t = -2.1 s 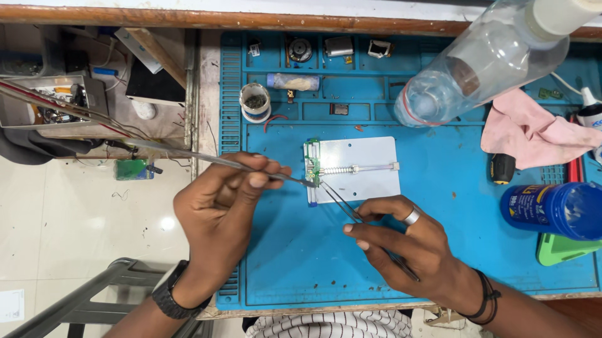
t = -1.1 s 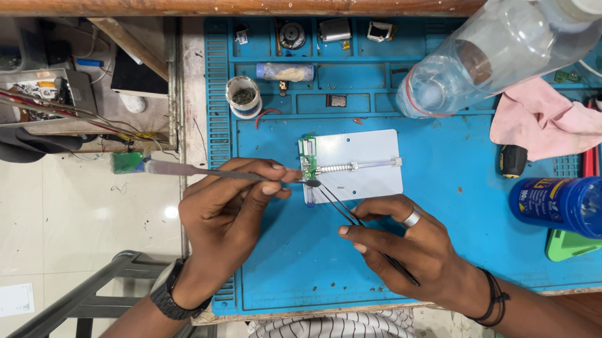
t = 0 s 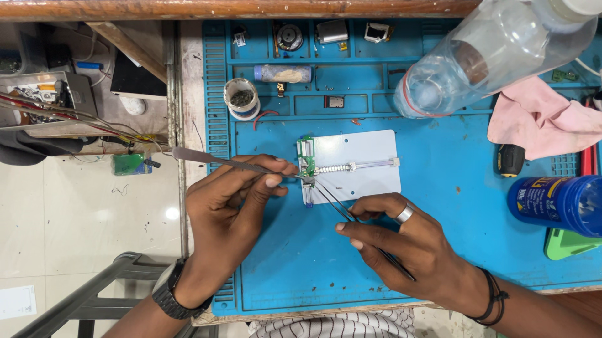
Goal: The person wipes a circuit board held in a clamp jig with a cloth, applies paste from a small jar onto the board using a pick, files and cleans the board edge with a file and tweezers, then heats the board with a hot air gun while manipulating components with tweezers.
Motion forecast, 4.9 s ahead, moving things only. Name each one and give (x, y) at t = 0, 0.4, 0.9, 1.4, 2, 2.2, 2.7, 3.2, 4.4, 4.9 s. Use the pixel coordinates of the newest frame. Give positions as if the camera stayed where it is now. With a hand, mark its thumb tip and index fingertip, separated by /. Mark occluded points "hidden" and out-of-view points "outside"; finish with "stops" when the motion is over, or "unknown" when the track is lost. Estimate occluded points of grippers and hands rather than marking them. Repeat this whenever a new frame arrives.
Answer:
double-ended metal spatula file: (243, 165) (233, 167) (244, 166) (244, 166) (233, 165) (233, 166) (234, 175) (233, 176) (241, 186) (237, 186)
black tweezers: (365, 231) (364, 231) (362, 232) (365, 232) (364, 234) (364, 234) (361, 233) (354, 237) (364, 238) (363, 236)
left hand: (275, 176)/(282, 175) (269, 177)/(275, 174) (276, 178)/(283, 174) (275, 176)/(284, 168) (267, 177)/(273, 171) (269, 178)/(273, 171) (271, 182)/(271, 176) (270, 184)/(269, 174) (278, 191)/(277, 175) (276, 190)/(274, 177)
right hand: (361, 240)/(343, 228) (362, 241)/(344, 229) (362, 241)/(341, 229) (363, 241)/(345, 229) (363, 243)/(344, 231) (363, 242)/(345, 230) (362, 244)/(340, 229) (355, 251)/(334, 237) (357, 242)/(355, 222) (357, 240)/(354, 219)

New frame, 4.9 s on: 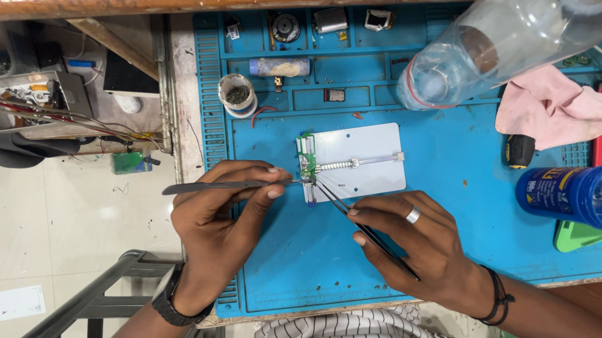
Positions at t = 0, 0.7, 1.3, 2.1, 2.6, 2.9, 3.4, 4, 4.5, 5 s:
double-ended metal spatula file: (237, 185) (235, 186) (229, 182) (225, 179) (218, 180) (219, 181) (215, 182) (214, 183) (215, 181) (223, 180)
black tweezers: (367, 231) (365, 233) (369, 229) (392, 193) (382, 216) (380, 217) (384, 216) (382, 215) (377, 221) (374, 222)
left hand: (277, 187)/(275, 174) (275, 188)/(274, 175) (272, 185)/(273, 178) (267, 184)/(265, 177) (263, 183)/(259, 174) (263, 185)/(258, 175) (262, 184)/(259, 173) (261, 185)/(257, 173) (263, 184)/(259, 172) (266, 183)/(265, 171)
right hand: (361, 235)/(358, 215) (358, 239)/(355, 218) (362, 236)/(359, 213) (391, 194)/(373, 183) (372, 221)/(367, 202) (369, 222)/(363, 205) (374, 220)/(368, 205) (372, 221)/(368, 205) (368, 226)/(363, 207) (364, 228)/(360, 209)

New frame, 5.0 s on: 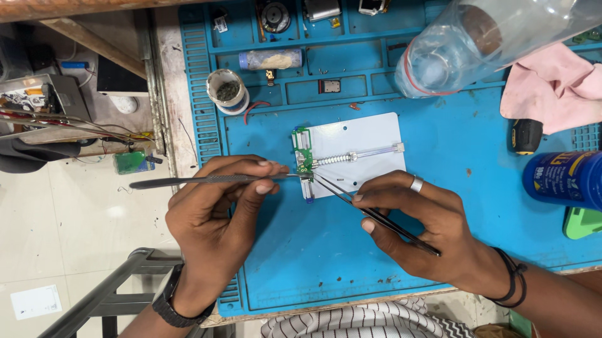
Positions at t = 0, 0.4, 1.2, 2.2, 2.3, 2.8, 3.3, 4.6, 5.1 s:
double-ended metal spatula file: (221, 178) (222, 180) (218, 182) (219, 186) (219, 187) (211, 182) (209, 182) (220, 179) (223, 177)
black tweezers: (376, 214) (376, 215) (380, 216) (378, 214) (377, 214) (378, 216) (378, 220) (393, 210) (377, 223)
right hand: (367, 220)/(362, 202) (366, 220)/(361, 202) (371, 221)/(366, 203) (366, 222)/(362, 200) (366, 221)/(362, 201) (367, 223)/(363, 203) (370, 227)/(363, 207) (384, 219)/(370, 201) (368, 235)/(358, 216)

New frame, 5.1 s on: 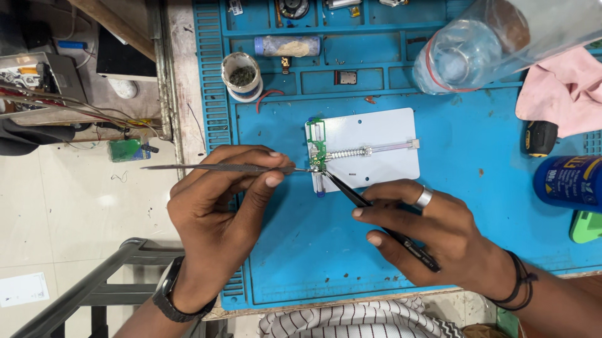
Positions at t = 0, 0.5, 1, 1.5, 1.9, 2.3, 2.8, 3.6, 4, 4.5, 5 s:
double-ended metal spatula file: (229, 167) (228, 171) (224, 173) (218, 175) (214, 178) (212, 180) (215, 179) (210, 183) (207, 184) (208, 186) (220, 185)
black tweezers: (382, 221) (377, 221) (375, 222) (371, 220) (375, 225) (381, 221) (398, 214) (394, 214) (386, 214) (384, 216) (383, 219)
right hand: (372, 233)/(364, 213) (371, 226)/(366, 200) (372, 228)/(366, 202) (369, 230)/(364, 206) (373, 230)/(362, 213) (366, 237)/(370, 208) (389, 213)/(396, 190) (386, 223)/(389, 208) (381, 225)/(386, 214) (377, 227)/(382, 215) (378, 229)/(382, 218)

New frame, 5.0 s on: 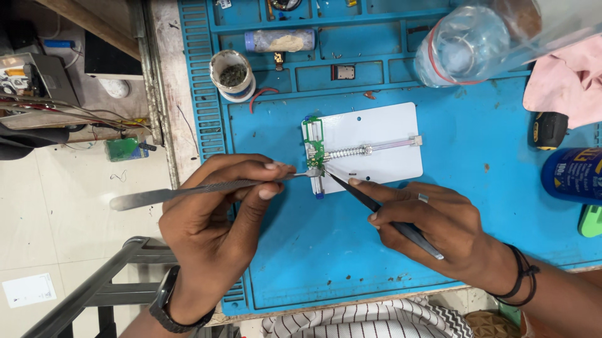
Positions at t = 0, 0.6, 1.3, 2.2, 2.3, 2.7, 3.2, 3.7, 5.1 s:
double-ended metal spatula file: (216, 188) (216, 187) (219, 188) (212, 188) (210, 189) (204, 188) (212, 184) (207, 189) (209, 183)
black tweezers: (385, 215) (368, 219) (373, 222) (385, 227) (385, 228) (378, 221) (379, 225) (376, 222) (362, 221)
right hand: (380, 225)/(384, 215) (375, 225)/(382, 223) (373, 228)/(372, 222) (377, 225)/(381, 222) (378, 227)/(383, 223) (373, 230)/(376, 221) (375, 229)/(379, 224) (372, 227)/(378, 222) (358, 219)/(372, 221)

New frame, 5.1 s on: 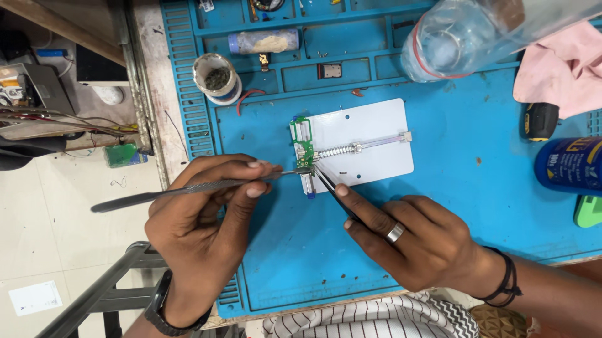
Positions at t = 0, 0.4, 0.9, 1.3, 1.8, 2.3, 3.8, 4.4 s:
double-ended metal spatula file: (202, 187) (214, 181) (215, 181) (212, 182) (192, 184) (150, 178) (218, 199) (218, 199)
black tweezers: (357, 219) (357, 215) (358, 214) (357, 216) (382, 232) (438, 235) (496, 235) (531, 207)
left hand: (257, 179)/(255, 163) (263, 176)/(259, 162) (264, 176)/(262, 160) (264, 177)/(261, 161) (248, 179)/(245, 164) (207, 165)/(201, 152) (178, 199)/(193, 176) (182, 4)/(164, 3)
right hand: (354, 217)/(368, 219) (354, 219)/(363, 217) (357, 219)/(366, 219) (358, 227)/(360, 222) (378, 237)/(380, 228) (422, 238)/(449, 228) (495, 241)/(507, 229) (586, 234)/(543, 225)

